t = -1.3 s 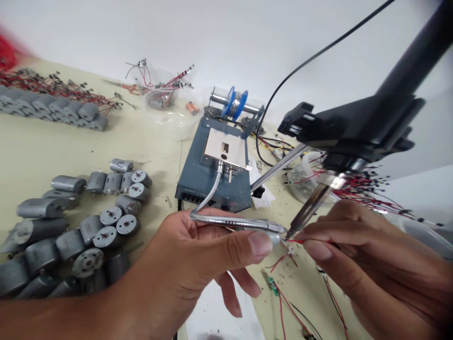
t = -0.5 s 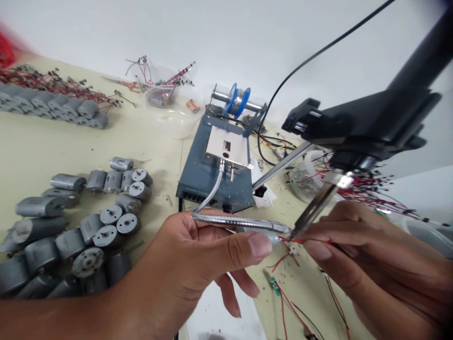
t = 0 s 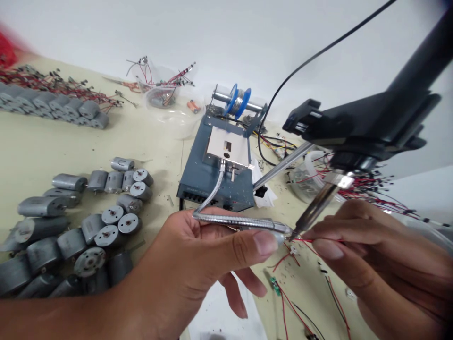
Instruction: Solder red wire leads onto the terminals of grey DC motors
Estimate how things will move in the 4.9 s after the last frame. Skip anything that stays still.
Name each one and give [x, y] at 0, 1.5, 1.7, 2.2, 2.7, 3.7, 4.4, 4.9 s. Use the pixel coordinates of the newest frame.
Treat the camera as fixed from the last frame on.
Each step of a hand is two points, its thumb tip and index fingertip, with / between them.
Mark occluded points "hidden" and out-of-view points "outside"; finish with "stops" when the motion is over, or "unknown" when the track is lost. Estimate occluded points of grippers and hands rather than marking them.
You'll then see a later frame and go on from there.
grey DC motor: [268, 237] [263, 238] [262, 237] [263, 237] [267, 237] [269, 239] [266, 238] [251, 255]
red wire lead with metal contact: [315, 240] [307, 241] [307, 242] [307, 242] [310, 243] [314, 243] [310, 243] [310, 273]
left hand: [290, 238]/[276, 244] [289, 249]/[277, 244] [284, 250]/[276, 248] [289, 251]/[280, 249] [298, 258]/[282, 245] [295, 265]/[285, 247] [292, 258]/[281, 244] [283, 274]/[245, 264]
right hand: [307, 237]/[301, 244] [300, 241]/[294, 241] [302, 246]/[298, 248] [301, 243]/[295, 245] [309, 241]/[298, 244] [312, 242]/[304, 244] [308, 243]/[298, 243] unknown

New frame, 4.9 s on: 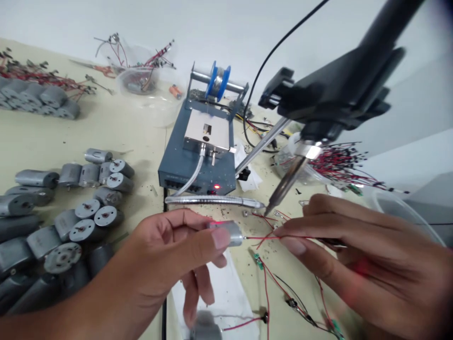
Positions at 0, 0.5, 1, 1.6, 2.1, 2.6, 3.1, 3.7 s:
grey DC motor: [228, 234] [230, 258] [218, 246] [209, 243] [206, 243] [206, 246] [208, 250] [208, 267]
red wire lead with metal contact: [284, 246] [282, 281] [261, 260] [254, 267] [247, 258] [249, 260] [251, 268] [260, 291]
green circuit board with red and black leads: [273, 277] [273, 277] [267, 272] [271, 249] [280, 276] stops
left hand: [255, 248]/[224, 243] [271, 270]/[219, 246] [241, 253]/[209, 239] [223, 231]/[201, 228] [236, 244]/[198, 237] [236, 244]/[198, 242] [237, 251]/[196, 249] [252, 288]/[200, 256]

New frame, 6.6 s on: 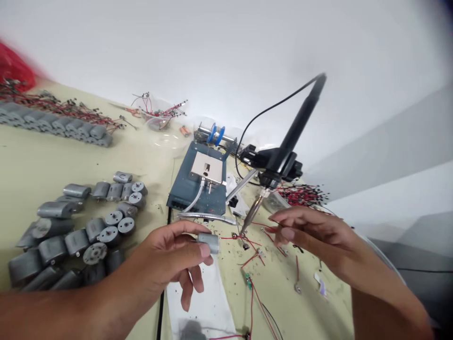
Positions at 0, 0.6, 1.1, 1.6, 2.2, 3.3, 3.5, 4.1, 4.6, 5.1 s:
grey DC motor: [207, 244] [224, 240] [222, 235] [223, 231] [224, 232] [222, 229] [223, 230] stops
red wire lead with metal contact: [228, 238] [244, 239] [234, 234] [232, 240] hidden hidden hidden hidden hidden hidden
green circuit board with black lead and socket: [273, 227] [276, 230] [279, 232] [261, 236] [271, 232] [271, 230] [272, 230] [280, 231] stops
left hand: [222, 251]/[209, 237] [227, 238]/[216, 240] [230, 234]/[230, 239] [229, 228]/[224, 231] [231, 228]/[225, 232] [234, 226]/[225, 226] [236, 236]/[225, 226] [240, 233]/[226, 222] [239, 237]/[227, 225] [240, 235]/[227, 227]

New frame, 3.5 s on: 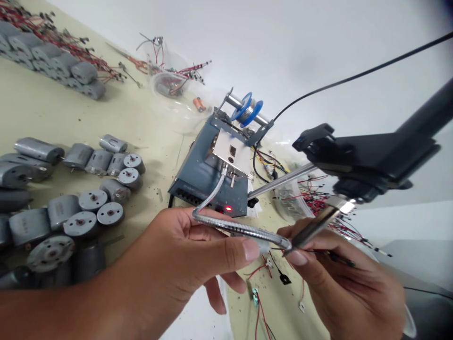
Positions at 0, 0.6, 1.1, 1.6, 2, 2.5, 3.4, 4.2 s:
grey DC motor: [256, 246] [267, 248] [269, 247] [267, 248] [263, 247] [262, 247] outside outside
green circuit board with black lead and socket: [319, 252] [335, 257] [336, 259] [335, 259] [333, 258] [333, 260] outside outside
left hand: [283, 263]/[259, 240] [301, 266]/[264, 236] [295, 270]/[269, 242] [299, 269]/[271, 247] [294, 266]/[262, 241] [295, 269]/[260, 240] outside outside
right hand: [283, 246]/[288, 254] [293, 251]/[301, 251] [291, 247]/[299, 257] [290, 251]/[298, 254] [288, 248]/[296, 255] [289, 254]/[296, 261] outside [403, 223]/[367, 220]

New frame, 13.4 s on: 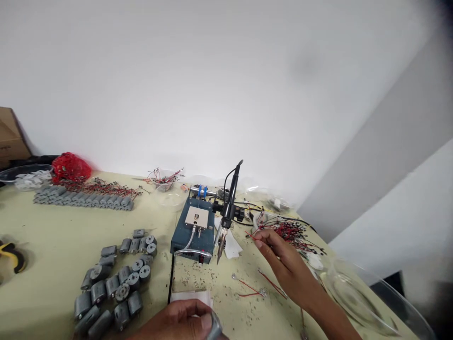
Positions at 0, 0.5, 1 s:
grey DC motor: [213, 327] [209, 287] [208, 279]
red wire lead with metal contact: [253, 236] [243, 248] [237, 256]
left hand: [212, 312]/[211, 325] [208, 273]/[207, 290] [208, 263]/[211, 282]
right hand: [256, 236]/[254, 246] [246, 245]/[246, 258] [236, 253]/[236, 264]

